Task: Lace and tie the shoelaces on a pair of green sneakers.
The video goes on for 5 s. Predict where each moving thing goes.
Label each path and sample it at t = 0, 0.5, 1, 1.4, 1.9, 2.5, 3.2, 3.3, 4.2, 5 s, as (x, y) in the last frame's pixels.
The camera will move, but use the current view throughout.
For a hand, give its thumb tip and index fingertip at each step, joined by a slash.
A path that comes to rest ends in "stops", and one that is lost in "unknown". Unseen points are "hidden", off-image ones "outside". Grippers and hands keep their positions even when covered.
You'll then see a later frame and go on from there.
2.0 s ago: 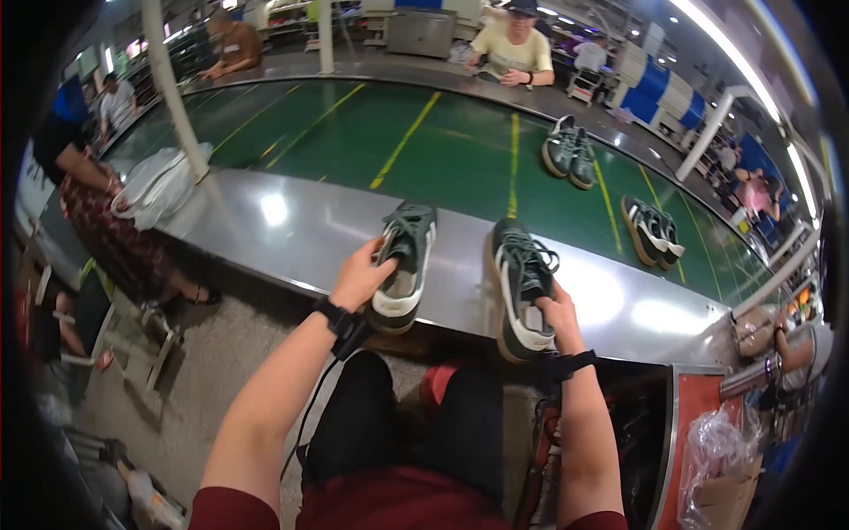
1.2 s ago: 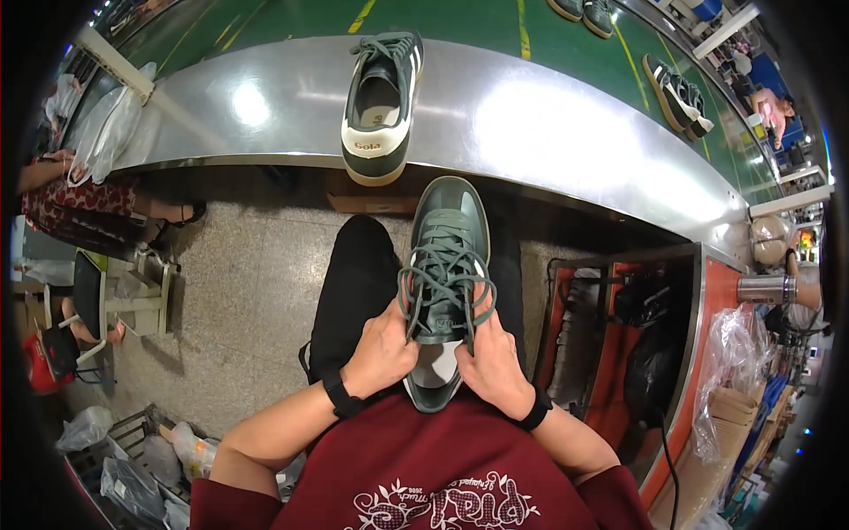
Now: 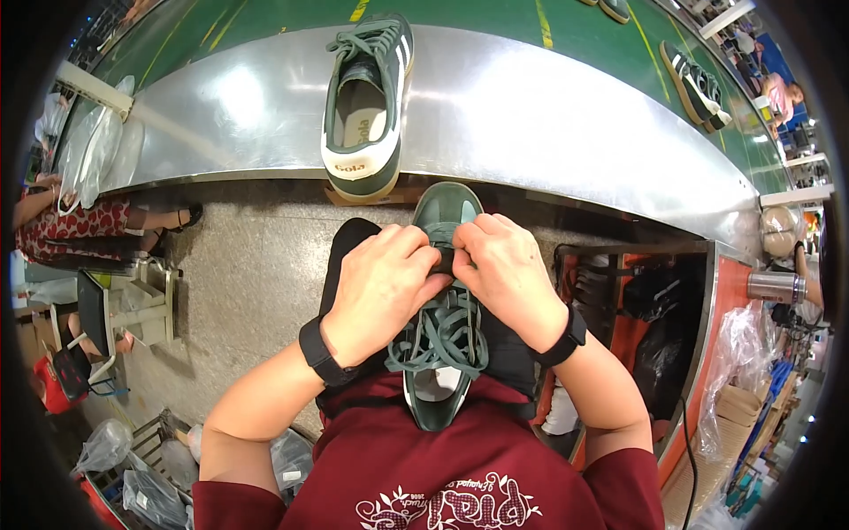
left hand: (437, 282)/(433, 263) (422, 274)/(418, 264) (418, 291)/(421, 283) (425, 313)/(406, 281) (425, 314)/(419, 300) (423, 326)/(409, 319) (427, 370)/(437, 357) (420, 364)/(430, 360) (411, 309)/(405, 299) (418, 355)/(404, 344)
right hand: (464, 254)/(466, 245) (461, 304)/(474, 280) (467, 288)/(465, 284) (460, 306)/(484, 290) (471, 287)/(477, 274) (477, 313)/(483, 294) (465, 300)/(482, 312) (462, 297)/(477, 314) (474, 281)/(473, 310) (458, 333)/(464, 332)

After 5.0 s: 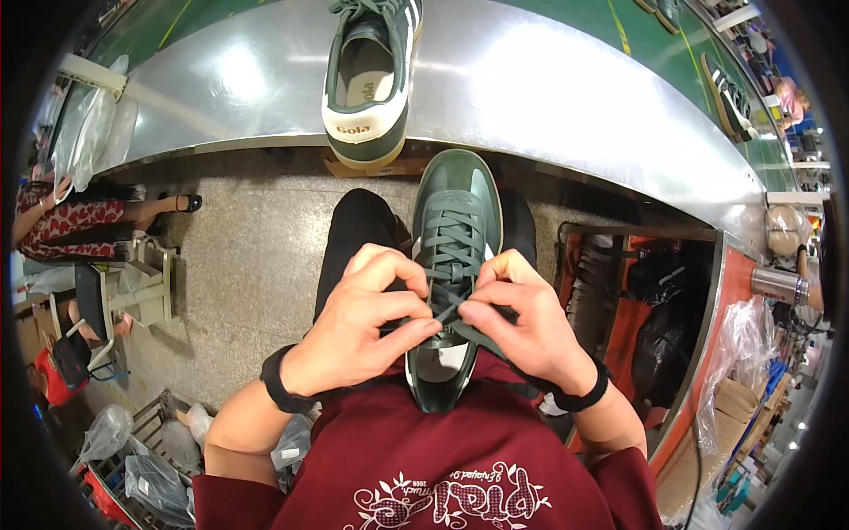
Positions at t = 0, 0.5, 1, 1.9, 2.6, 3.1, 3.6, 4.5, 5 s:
left hand: (427, 338)/(411, 326) (391, 318)/(385, 281) (382, 378)/(366, 374) (424, 362)/(402, 367) (391, 408)/(361, 414) (433, 355)/(431, 328) (83, 408)/(90, 409) (415, 304)/(411, 259) (520, 428)/(478, 418)
right hand: (469, 315)/(475, 313) (522, 284)/(525, 264) (546, 347)/(534, 351) (481, 345)/(485, 315) (526, 322)/(517, 329) (547, 312)/(533, 341) (461, 358)/(465, 313) (733, 407)/(706, 437) (605, 311)/(603, 298)

